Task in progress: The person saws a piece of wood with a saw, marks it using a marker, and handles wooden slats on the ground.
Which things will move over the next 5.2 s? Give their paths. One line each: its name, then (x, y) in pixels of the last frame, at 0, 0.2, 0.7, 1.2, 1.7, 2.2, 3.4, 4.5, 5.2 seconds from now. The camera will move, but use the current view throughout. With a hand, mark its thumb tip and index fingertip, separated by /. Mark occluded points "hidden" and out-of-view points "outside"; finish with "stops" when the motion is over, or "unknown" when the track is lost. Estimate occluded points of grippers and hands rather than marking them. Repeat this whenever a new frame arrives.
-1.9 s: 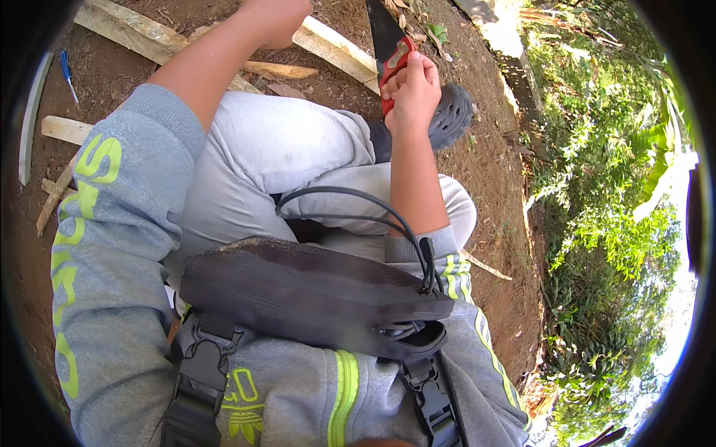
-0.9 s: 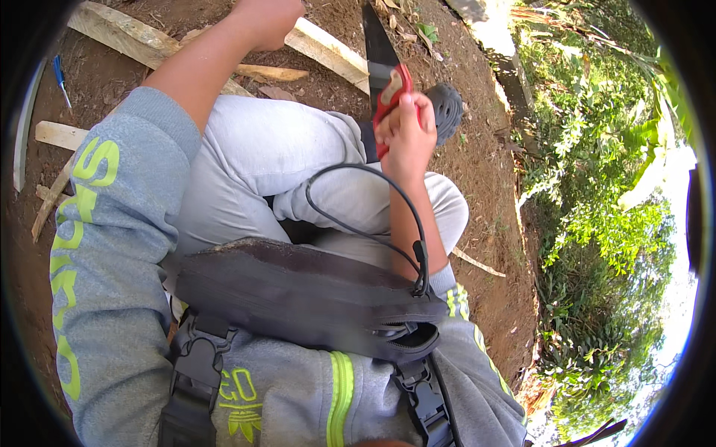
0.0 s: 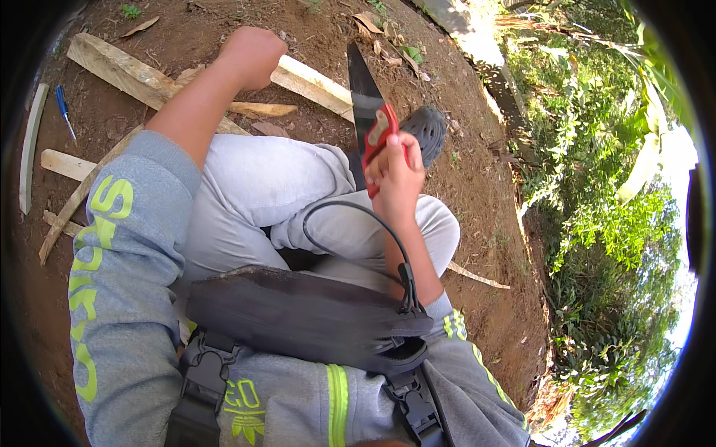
red-handled hand saw: (373, 117) (372, 99) (370, 82) (369, 88) (373, 119) (380, 129) (376, 128) (371, 91) (372, 99)
right hand: (394, 131)/(391, 136) (391, 107)/(388, 113) (385, 84)/(381, 89) (389, 96)/(386, 101) (395, 136)/(394, 140) (402, 156)/(401, 159) (393, 153)/(392, 157) (388, 95)/(385, 101) (381, 108)/(381, 113)

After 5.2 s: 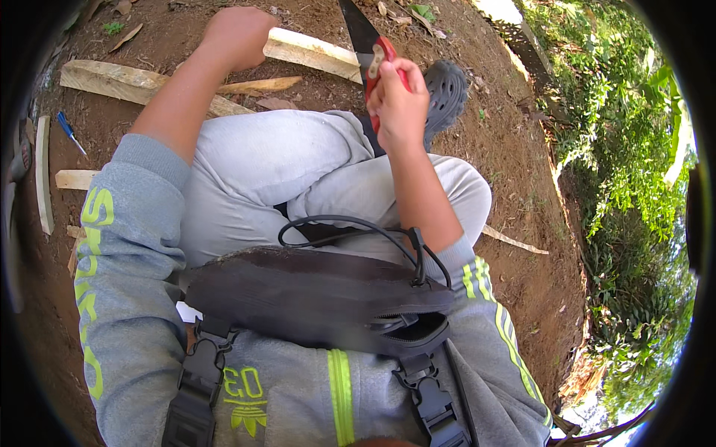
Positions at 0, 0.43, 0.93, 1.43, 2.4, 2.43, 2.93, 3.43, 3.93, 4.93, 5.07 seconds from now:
red-handled hand saw: (374, 56) (370, 50) (366, 45) (384, 91) (366, 48) (364, 43) (364, 48) (382, 82) (400, 91) (366, 43) (384, 85)
right hand: (385, 64)/(386, 70) (389, 60)/(389, 66) (391, 54)/(389, 59) (408, 101)/(408, 104) (382, 54)/(381, 61) (383, 53)/(382, 60) (389, 58)/(386, 65) (416, 89)/(408, 96) (432, 94)/(423, 99) (385, 53)/(381, 60) (410, 94)/(406, 100)

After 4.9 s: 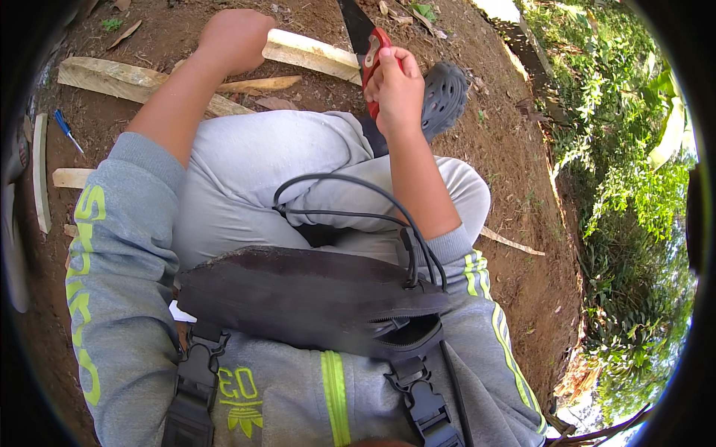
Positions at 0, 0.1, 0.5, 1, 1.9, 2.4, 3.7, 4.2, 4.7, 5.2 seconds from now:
red-handled hand saw: (370, 45) (387, 89) (384, 79) (398, 92) (385, 64) (377, 60) (436, 62) (413, 73) (385, 83) (382, 87)
pale notched wooden batten: (314, 55) (315, 55) (313, 53) (319, 51) (319, 54) (317, 55) (309, 65) (308, 73) (313, 67) (311, 62)
left hand: (250, 43)/(260, 33) (253, 43)/(263, 32) (249, 42)/(257, 32) (258, 37)/(264, 28) (252, 43)/(262, 31) (251, 47)/(260, 35) (256, 76)/(226, 52) (256, 84)/(238, 53) (250, 74)/(246, 53) (252, 59)/(252, 50)
right hand: (389, 56)/(385, 63) (413, 99)/(409, 104) (410, 85)/(404, 92) (420, 102)/(415, 108) (417, 82)/(409, 87) (403, 60)/(398, 65) (436, 77)/(429, 77) (424, 80)/(418, 83) (400, 96)/(397, 99) (410, 97)/(403, 104)

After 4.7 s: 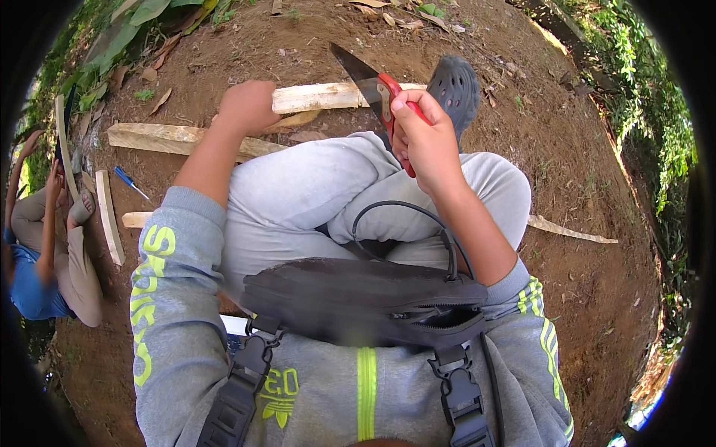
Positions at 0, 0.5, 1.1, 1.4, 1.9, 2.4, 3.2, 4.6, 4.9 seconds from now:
red-handled hand saw: (379, 95) (380, 99) (373, 80) (388, 100) (387, 92) (370, 67) (370, 72) (369, 82) (362, 63)
left hand: (276, 115)/(268, 99) (274, 103)/(272, 94) (278, 98)/(278, 90) (274, 97)/(275, 90) (278, 99)/(278, 92) (277, 97)/(278, 91) (277, 95)/(278, 84) stops
right hand: (397, 103)/(395, 107) (407, 101)/(404, 110) (399, 79)/(395, 88) (422, 96)/(413, 107) (415, 87)/(409, 98) (399, 69)/(393, 77) (398, 71)/(393, 82) (394, 80)/(391, 91) (379, 61)/(375, 72)

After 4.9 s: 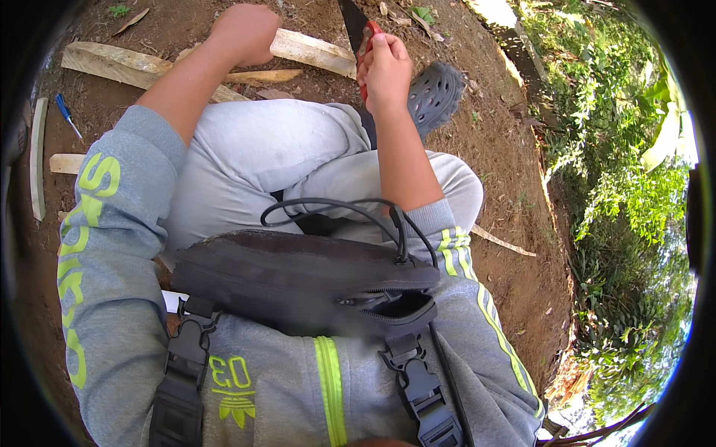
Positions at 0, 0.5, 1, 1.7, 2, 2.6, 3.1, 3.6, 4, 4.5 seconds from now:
red-handled hand saw: (362, 39) (363, 48) (371, 77) (518, 92) (562, 173) (540, 233) (505, 287) (506, 305) (485, 321) (486, 286)
pale notched wooden batten: (317, 53) (310, 51) (310, 55) (323, 54) (326, 29) (519, 111) (528, 270) (507, 292) (495, 272) (458, 245)
left hand: (259, 46)/(263, 34) (255, 47)/(258, 36) (256, 50)/(258, 38) (242, 56)/(238, 42) (208, 45)/(199, 27) (332, 88)/outside (535, 226)/(560, 233) (517, 247)/(536, 253) (484, 244)/(493, 233) (439, 222)/(442, 203)
right hand: (380, 43)/(371, 51) (388, 49)/(380, 57) (397, 73)/(389, 80) (517, 131)/(510, 119) (554, 201)/(552, 193) (531, 244)/(525, 236) (516, 299)/(511, 292) (493, 328)/(494, 323) (499, 323)/(495, 322) (471, 304)/(480, 297)

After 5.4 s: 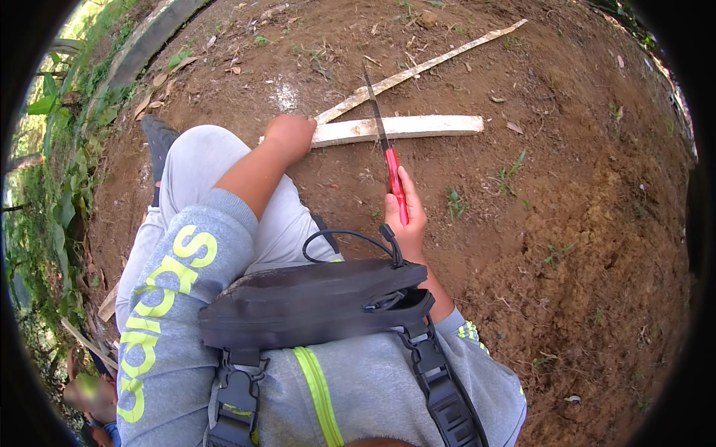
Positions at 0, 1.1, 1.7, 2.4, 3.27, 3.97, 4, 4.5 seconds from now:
red-handled hand saw: (387, 149) (394, 169) (396, 141) (367, 163) (352, 185) (345, 164) (345, 161) (341, 170)
pale notched wooden batten: (375, 129) (372, 123) (368, 112) (350, 121) (343, 142) stops
left hand: (305, 148)/(303, 131) (306, 138)/(305, 131) (329, 142)/(325, 121) (321, 144)/(310, 128) (301, 172)/(299, 166) stops
right hand: (389, 195)/(401, 167) (396, 211)/(395, 205) (404, 186)/(401, 178) (374, 212)/(373, 201) (359, 228)/(358, 220) (356, 207)/(352, 198) (356, 205)/(352, 195) (353, 214)/(349, 204)

